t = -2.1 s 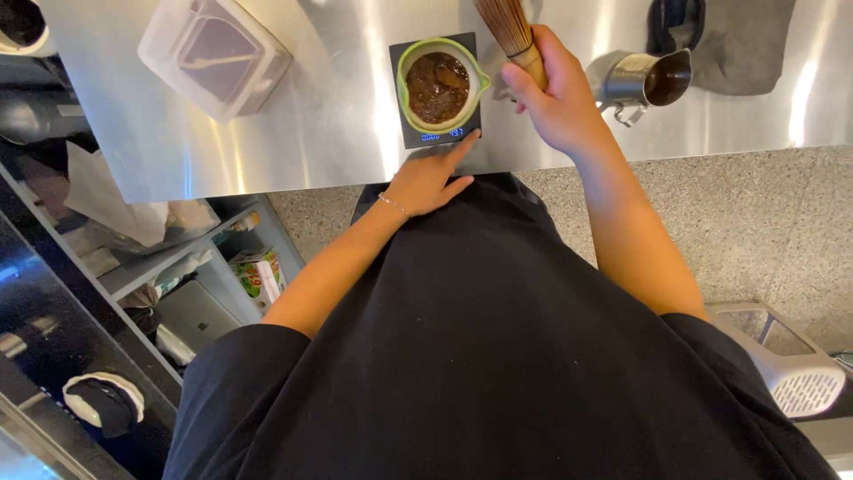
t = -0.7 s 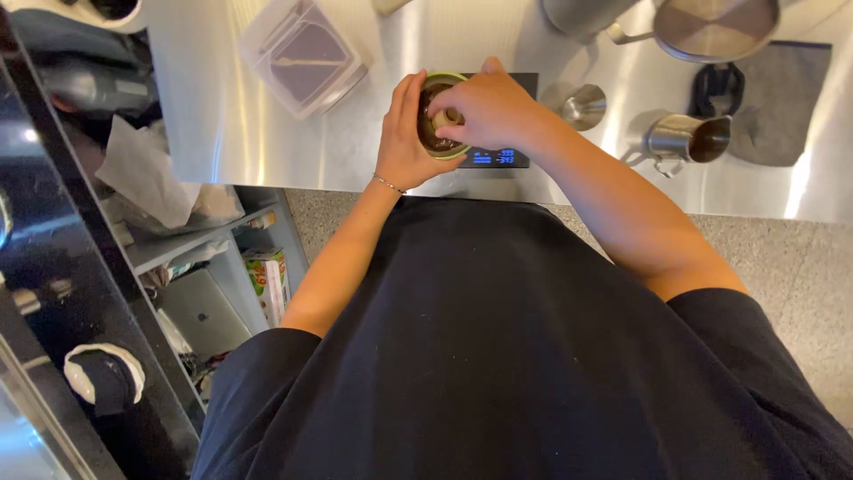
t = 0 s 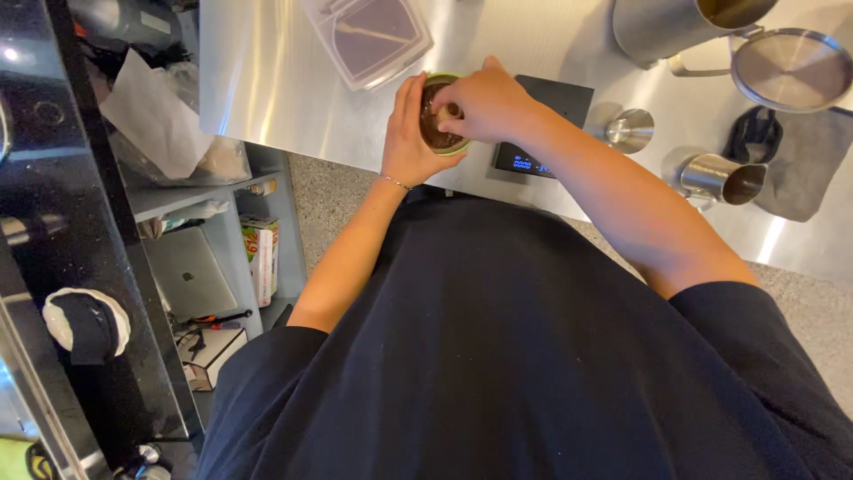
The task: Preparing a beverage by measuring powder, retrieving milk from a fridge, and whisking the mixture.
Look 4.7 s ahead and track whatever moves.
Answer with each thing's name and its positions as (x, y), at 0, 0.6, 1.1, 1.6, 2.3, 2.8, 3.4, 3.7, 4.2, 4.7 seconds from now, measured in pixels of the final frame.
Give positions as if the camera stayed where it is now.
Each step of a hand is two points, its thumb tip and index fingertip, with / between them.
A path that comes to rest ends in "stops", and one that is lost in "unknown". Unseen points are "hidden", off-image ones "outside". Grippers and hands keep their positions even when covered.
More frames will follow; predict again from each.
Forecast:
green spouted bowl: (449, 115) (445, 109) (444, 110) (443, 97) (450, 98) (453, 100) (456, 102) (461, 106) stops
bamboo whisk: (446, 116) (446, 94) (458, 98) (460, 85) (463, 88) (466, 89) (458, 95) (459, 106) stops
left hand: (465, 149)/(423, 68) (463, 144)/(421, 70) (471, 147)/(418, 70) (474, 139)/(411, 70) (467, 143)/(413, 65) (471, 145)/(421, 65) (468, 153)/(433, 67) (467, 155)/(442, 65) stops
right hand: (443, 117)/(440, 106) (445, 111)/(443, 97) (460, 106)/(460, 98) (460, 106)/(461, 99) (463, 108)/(464, 101) (460, 113)/(463, 104) (457, 113)/(457, 108) (454, 123)/(456, 117) (450, 123)/(450, 118) (484, 111)/(478, 115)

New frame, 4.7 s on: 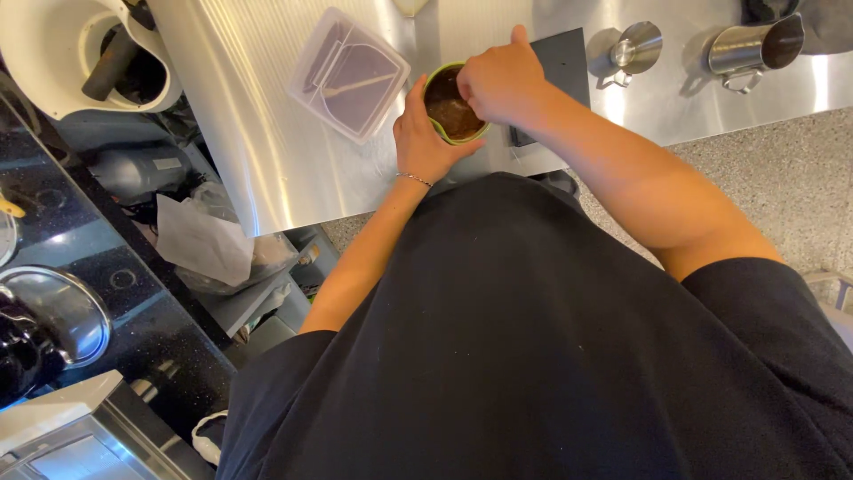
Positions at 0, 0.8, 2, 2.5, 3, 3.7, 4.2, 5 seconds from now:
bamboo whisk: (455, 107) (458, 103) (446, 88) (452, 83) (460, 106) hidden hidden (464, 79)
right hand: (480, 96)/(476, 101) (458, 119)/(454, 119) (445, 97)/(442, 98) (454, 96)/(449, 100) (464, 105)/(460, 111) (469, 95)/(469, 100) (475, 100)/(474, 105) (468, 94)/(468, 100)

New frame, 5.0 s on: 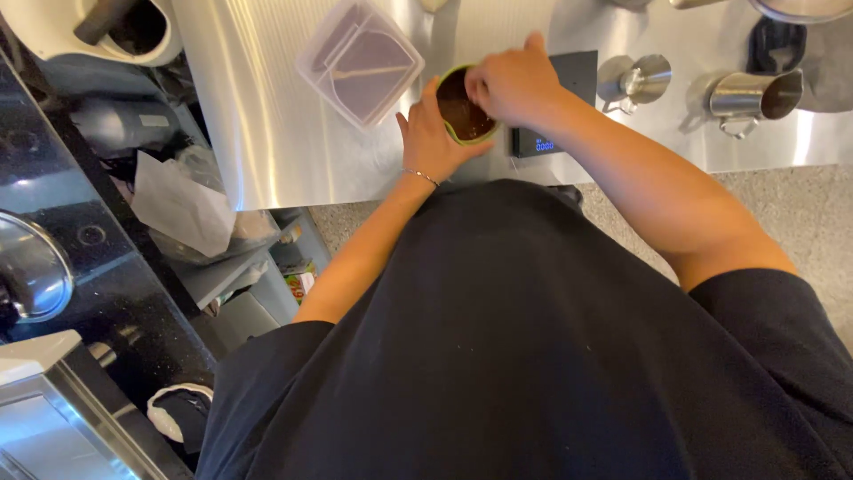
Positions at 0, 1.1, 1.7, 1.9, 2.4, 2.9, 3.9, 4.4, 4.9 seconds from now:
bamboo whisk: (480, 92) (473, 126) (474, 119) (474, 117) (474, 112) hidden hidden hidden hidden
left hand: (489, 148)/(433, 80) (488, 159)/(453, 74) (485, 154)/(447, 73) (486, 154)/(444, 71) stops
right hand: (482, 107)/(481, 113) (475, 124)/(469, 129) (468, 102)/(471, 97) (474, 111)/(471, 105) (488, 116)/(478, 122) (471, 94)/(468, 97) (471, 102)/(465, 102) (496, 101)/(494, 99) (504, 99)/(497, 91)

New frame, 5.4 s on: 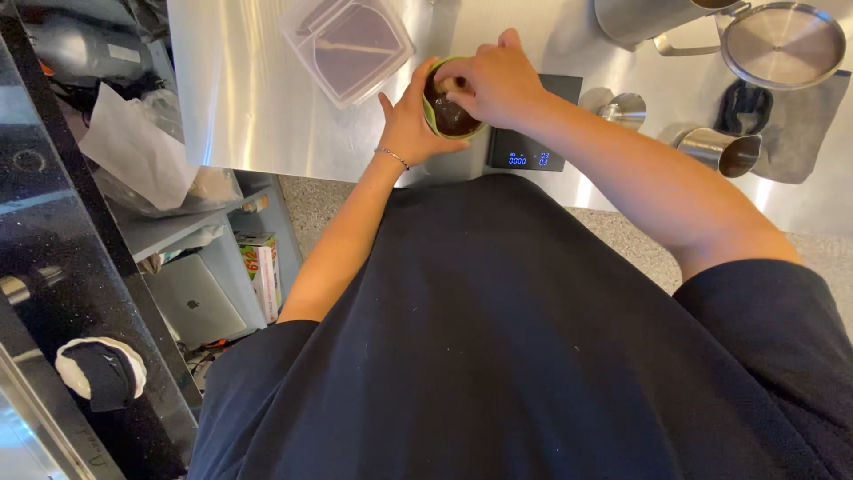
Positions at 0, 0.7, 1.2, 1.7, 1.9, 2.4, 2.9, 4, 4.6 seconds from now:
bamboo whisk: (450, 88) (463, 95) (467, 88) (474, 103) (471, 98) (457, 104) (461, 112) (462, 94) (470, 96)
right hand: (450, 101)/(442, 87) (460, 108)/(449, 93) (469, 99)/(461, 95) (480, 94)/(475, 96) (486, 101)/(485, 104) (464, 114)/(453, 108) (475, 123)/(468, 120) (463, 89)/(457, 92) (472, 89)/(469, 98)

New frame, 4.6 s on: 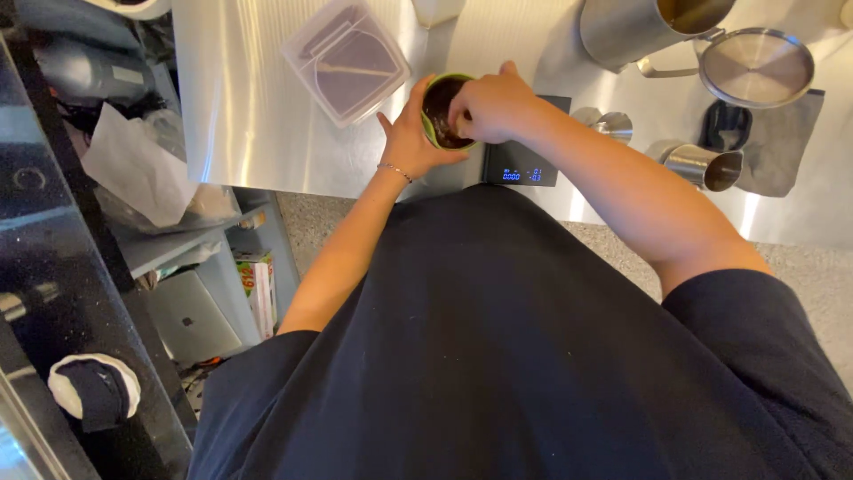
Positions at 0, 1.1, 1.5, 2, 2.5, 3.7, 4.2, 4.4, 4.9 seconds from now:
bamboo whisk: (461, 117) (464, 114) (460, 115) (456, 115) (449, 104) (468, 91) (465, 106) (464, 112) (461, 126)
left hand: (466, 155)/(427, 73) (468, 157)/(429, 73) (470, 158)/(432, 74) (472, 154)/(431, 71) (470, 153)/(429, 70) (479, 154)/(446, 75) stops
right hand: (463, 111)/(460, 119) (474, 122)/(466, 122) (483, 115)/(475, 115) (458, 109)/(452, 114) (450, 107)/(441, 107) (473, 102)/(464, 104) (477, 127)/(471, 126) (475, 112)/(466, 114) (472, 116)/(462, 122)

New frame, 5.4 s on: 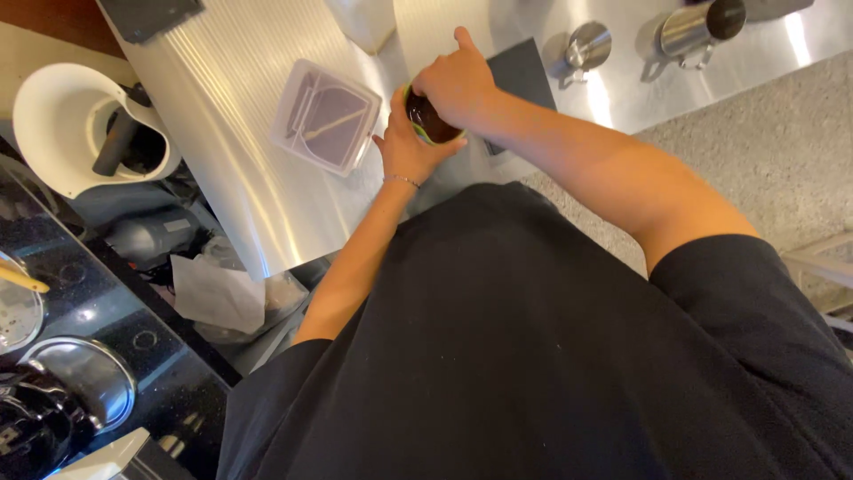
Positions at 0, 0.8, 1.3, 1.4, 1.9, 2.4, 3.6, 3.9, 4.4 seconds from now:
bamboo whisk: (433, 108) (425, 97) (425, 95) (436, 110) (431, 106) (431, 104) (427, 95) (434, 96) (457, 92)
right hand: (435, 92)/(433, 97) (435, 103)/(427, 108) (431, 104)/(423, 108) (440, 112)/(431, 117) (440, 113)/(437, 118) (437, 108)/(432, 117) (437, 103)/(429, 107) (444, 103)/(435, 106) (461, 93)/(464, 75)

